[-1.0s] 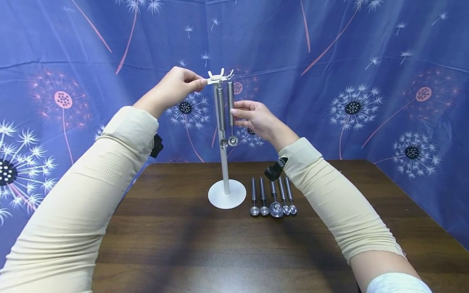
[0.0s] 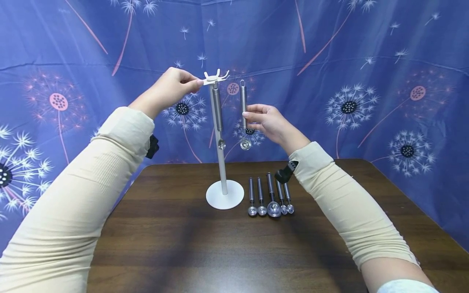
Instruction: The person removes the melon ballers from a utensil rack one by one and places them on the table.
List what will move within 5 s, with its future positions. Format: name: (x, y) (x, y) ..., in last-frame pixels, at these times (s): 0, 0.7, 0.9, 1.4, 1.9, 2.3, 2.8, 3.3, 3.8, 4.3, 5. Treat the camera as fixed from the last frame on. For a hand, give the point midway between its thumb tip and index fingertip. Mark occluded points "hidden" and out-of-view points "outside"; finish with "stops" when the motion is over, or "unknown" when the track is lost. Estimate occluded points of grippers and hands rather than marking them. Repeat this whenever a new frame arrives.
steel melon baller with round scoop: (244, 115) (256, 121) (261, 123) (271, 137) (278, 147) (288, 155) (289, 158) (292, 166) (294, 177) (296, 187) (295, 193)
right hand: (248, 111) (260, 116) (265, 119) (276, 132) (282, 143) (292, 152) (293, 155) (296, 163) (298, 175) (299, 185) (299, 190)

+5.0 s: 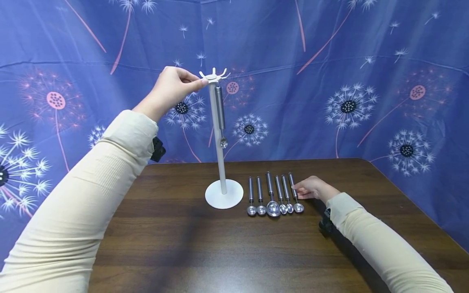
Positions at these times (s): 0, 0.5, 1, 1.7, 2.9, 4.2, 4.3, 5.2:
steel melon baller with round scoop: (295, 192) (295, 194) (294, 193) (296, 205) stops
right hand: (299, 189) (299, 190) (299, 190) (302, 187) (292, 166) (268, 136) (266, 134) (246, 118)

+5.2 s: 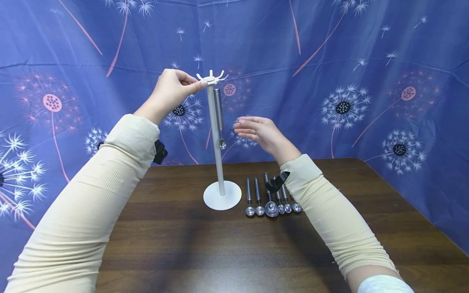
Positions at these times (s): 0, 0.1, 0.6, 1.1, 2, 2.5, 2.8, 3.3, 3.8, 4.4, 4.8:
steel melon baller with oval scoop: (220, 116) (220, 116) (220, 116) (222, 118) (225, 117) (239, 121) (247, 126) (259, 138) (275, 150) (287, 159) (294, 167)
right hand: (244, 119) (242, 116) (228, 112) (226, 113) (228, 110) (245, 115) (252, 121) (265, 133) (281, 145) (291, 155) (299, 163)

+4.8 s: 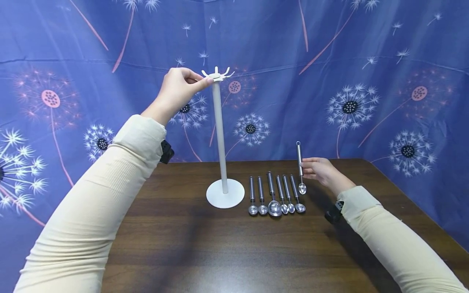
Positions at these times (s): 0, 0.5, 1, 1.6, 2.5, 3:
steel melon baller with oval scoop: (300, 167) (305, 180) (305, 188) (305, 191) stops
right hand: (305, 163) (310, 177) (309, 186) (311, 188) stops

